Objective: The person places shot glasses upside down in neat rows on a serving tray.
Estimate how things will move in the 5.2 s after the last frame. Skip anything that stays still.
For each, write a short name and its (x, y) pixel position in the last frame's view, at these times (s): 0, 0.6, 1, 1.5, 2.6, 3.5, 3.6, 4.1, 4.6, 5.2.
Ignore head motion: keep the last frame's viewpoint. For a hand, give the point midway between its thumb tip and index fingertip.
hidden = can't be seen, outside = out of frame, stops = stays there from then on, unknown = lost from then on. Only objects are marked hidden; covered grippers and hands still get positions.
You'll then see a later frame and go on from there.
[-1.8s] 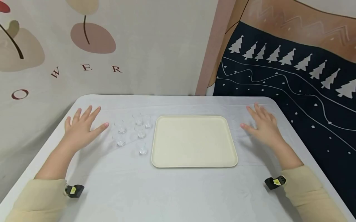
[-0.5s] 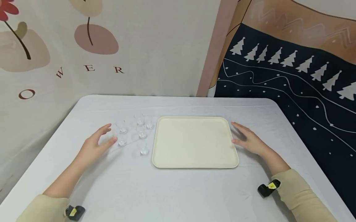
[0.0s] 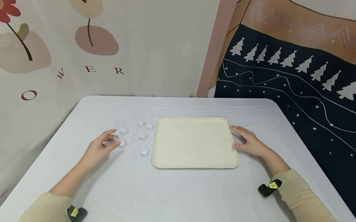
clear shot glass: (121, 140) (120, 140) (119, 140) (119, 135) (148, 132) (174, 130) (176, 130) (187, 128) (201, 132) (213, 135)
left hand: (112, 136) (116, 139) (115, 139) (115, 135) (147, 130) (169, 132) (171, 132) (181, 130) (195, 129) (210, 129)

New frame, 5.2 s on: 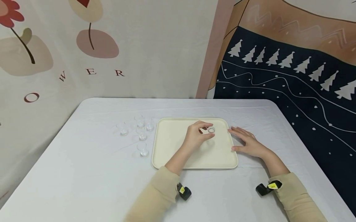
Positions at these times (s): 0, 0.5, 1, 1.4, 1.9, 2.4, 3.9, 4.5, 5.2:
clear shot glass: (211, 135) (220, 134) (223, 136) stops
left hand: (209, 129) (218, 130) (221, 132) (221, 132) (215, 128) (203, 129) (139, 142) (138, 148) (139, 152)

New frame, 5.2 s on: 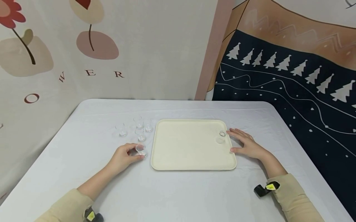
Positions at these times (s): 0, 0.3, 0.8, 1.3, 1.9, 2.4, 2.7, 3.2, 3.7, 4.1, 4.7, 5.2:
clear shot glass: (141, 150) (141, 150) (143, 146) (150, 141) (161, 137) (174, 137) (181, 136) (197, 136) (208, 135) stops
left hand: (138, 153) (138, 153) (139, 149) (144, 142) (154, 138) (168, 134) (178, 132) (194, 132) (206, 130) (208, 132) (207, 133) (200, 128)

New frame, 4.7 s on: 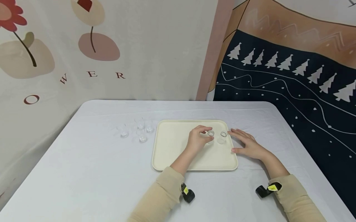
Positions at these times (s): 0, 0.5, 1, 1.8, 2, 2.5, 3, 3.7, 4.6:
clear shot glass: (142, 136) (142, 136) (142, 136) (142, 136) (142, 136) (142, 136) (141, 136) (142, 132) (149, 128)
left hand: (208, 133) (201, 128) (179, 129) (139, 127) (137, 127) (136, 131) (137, 137) (138, 134) (143, 128)

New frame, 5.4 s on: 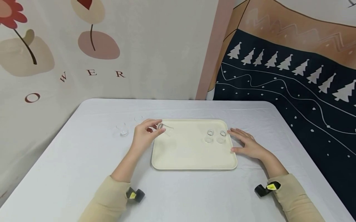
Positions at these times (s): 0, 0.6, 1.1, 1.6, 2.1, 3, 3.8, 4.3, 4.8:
clear shot glass: (166, 129) (184, 132) (195, 135) (198, 136) stops
left hand: (158, 125) (182, 127) (193, 129) (196, 132) (195, 131) (161, 128) (120, 122) (114, 123) (117, 128)

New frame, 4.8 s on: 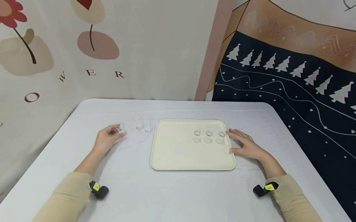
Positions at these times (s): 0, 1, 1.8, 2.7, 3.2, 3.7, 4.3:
clear shot glass: (121, 129) (119, 127) (131, 125) (157, 131) (170, 131) (179, 134) (185, 136)
left hand: (116, 128) (116, 129) (127, 129) (150, 131) (164, 126) (177, 128) (182, 132)

